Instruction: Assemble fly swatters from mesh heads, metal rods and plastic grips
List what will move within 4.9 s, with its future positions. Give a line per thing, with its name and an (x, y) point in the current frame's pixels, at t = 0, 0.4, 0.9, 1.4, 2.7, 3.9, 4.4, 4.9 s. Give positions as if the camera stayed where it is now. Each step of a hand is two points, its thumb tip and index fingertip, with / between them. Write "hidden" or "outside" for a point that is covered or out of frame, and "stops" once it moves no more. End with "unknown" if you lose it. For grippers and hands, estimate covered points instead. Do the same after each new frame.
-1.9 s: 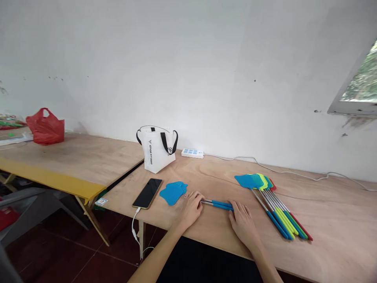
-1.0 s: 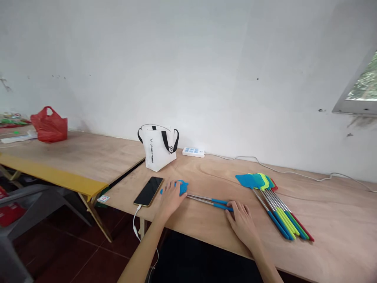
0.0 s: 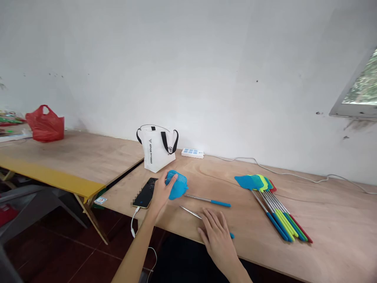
blue mesh swatter head: (176, 182) (179, 183) (188, 189) (189, 190) (202, 197) (186, 202) (189, 208) (189, 208)
metal rod with blue grip: (206, 222) (213, 224) (225, 206) (222, 207) (248, 223) (225, 214) (229, 216) (229, 216)
metal rod with blue grip: (208, 200) (208, 200) (208, 200) (208, 200) (208, 200) (208, 200) (212, 201) (217, 200)
left hand: (178, 175)/(175, 175) (178, 174)/(176, 176) (187, 177)/(185, 179) (188, 177)/(186, 178) (201, 189)/(198, 189) (189, 187)/(186, 185) (182, 192)/(185, 192) (175, 192)/(180, 186)
right hand: (201, 228)/(198, 218) (209, 219)/(208, 224) (228, 211)/(222, 201) (224, 212)/(218, 204) (227, 215)/(220, 211) (220, 216)/(218, 208) (228, 210)/(226, 208) (235, 205)/(234, 209)

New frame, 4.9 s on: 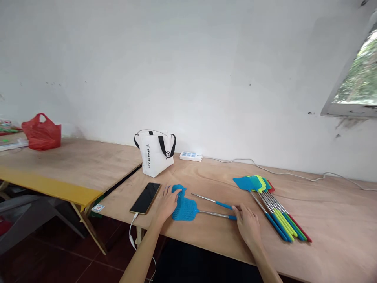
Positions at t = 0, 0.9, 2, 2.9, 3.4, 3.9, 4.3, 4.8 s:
blue mesh swatter head: (178, 190) (179, 191) (181, 187) (193, 194) (199, 200) (198, 199) (194, 200) (186, 192)
metal rod with blue grip: (214, 202) (257, 201) (255, 212) (262, 201) (258, 202) (257, 204) (249, 203) (231, 206)
left hand: (175, 196)/(180, 190) (181, 195)/(173, 188) (182, 182)/(179, 182) (191, 184)/(190, 185) (198, 188)/(196, 188) (196, 187)/(195, 189) (195, 195)/(190, 189) (188, 184)/(183, 184)
right hand: (234, 207)/(233, 211) (283, 198)/(284, 198) (273, 205)/(273, 199) (263, 201)/(306, 194) (260, 201)/(298, 195) (258, 203)/(304, 201) (253, 203)/(283, 197) (246, 208)/(251, 209)

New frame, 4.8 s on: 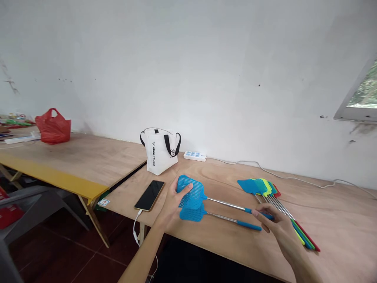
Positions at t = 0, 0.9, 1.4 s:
blue mesh swatter head: (191, 192) (203, 205) (206, 211)
metal rod with blue grip: (240, 208) (256, 231) (260, 234)
left hand: (193, 184)/(187, 183) (206, 194)/(201, 202) (212, 198)/(207, 206)
right hand: (252, 211)/(256, 212) (231, 222)/(226, 223) (231, 225)/(226, 227)

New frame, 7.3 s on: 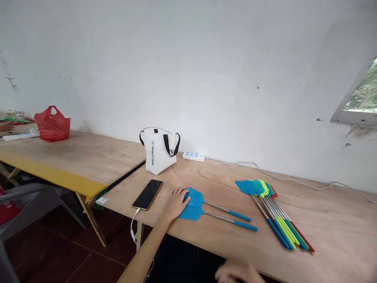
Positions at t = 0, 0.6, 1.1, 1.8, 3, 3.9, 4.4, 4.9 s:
left hand: (189, 197)/(190, 192) (189, 196)/(189, 193) (189, 197)/(190, 192) (189, 196)/(189, 192) (186, 195)/(189, 192) (184, 194)/(187, 190) (201, 203)/(202, 202) (206, 212)/(204, 213)
right hand: (227, 263)/(226, 258) (244, 222)/(239, 223) (242, 216)/(241, 211) (242, 217)/(239, 212) (251, 225)/(239, 212) (248, 215)/(244, 214) (237, 220)/(234, 216) (235, 218)/(233, 217)

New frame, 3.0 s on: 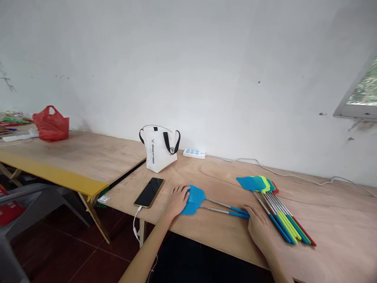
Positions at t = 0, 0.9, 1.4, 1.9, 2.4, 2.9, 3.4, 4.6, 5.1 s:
blue mesh swatter head: (194, 195) (194, 195) (194, 195) (194, 195) (191, 196) (191, 190) (190, 193) (175, 192) (173, 192)
metal rod with blue grip: (228, 207) (228, 207) (228, 207) (228, 207) (226, 209) (227, 210) (231, 211) (240, 209) (240, 209)
left hand: (188, 192)/(191, 190) (186, 191)/(189, 188) (204, 200)/(204, 199) (208, 209)/(206, 210) (206, 204)/(207, 203) (212, 204)/(211, 205) (211, 203)/(209, 205) (204, 200)/(196, 202) (203, 200)/(193, 202)
right hand: (253, 221)/(241, 208) (250, 211)/(246, 210) (239, 216)/(236, 213) (238, 215)/(235, 214) (238, 213)/(238, 216) (231, 214)/(227, 209) (242, 215)/(236, 211) (256, 216)/(258, 215) (253, 215)/(256, 217)

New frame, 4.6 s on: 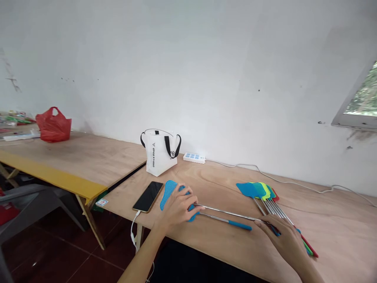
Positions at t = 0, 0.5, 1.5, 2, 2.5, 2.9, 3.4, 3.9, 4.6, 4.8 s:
blue mesh swatter head: (176, 197) (174, 197) (171, 197) (166, 193) (164, 193) (160, 192) (184, 204) (183, 206) (190, 205) (191, 205)
metal rod with blue grip: (240, 216) (240, 216) (243, 220) (245, 216) (245, 216) (242, 215) (236, 223) (235, 224) (240, 241) (242, 240)
left hand: (204, 206)/(196, 208) (203, 206)/(192, 208) (200, 207)/(190, 207) (196, 203)/(185, 204) (193, 198)/(182, 205) (193, 198)/(184, 204) (215, 215)/(207, 219) (217, 217)/(208, 221) (221, 231)/(206, 231) (223, 230)/(208, 229)
right hand: (256, 223)/(259, 223) (253, 223)/(256, 225) (266, 228)/(266, 230) (282, 228)/(284, 229) (286, 232)/(281, 226) (280, 230)/(274, 224) (241, 227)/(240, 231) (234, 225)/(233, 231) (220, 230)/(220, 239) (221, 232)/(225, 241)

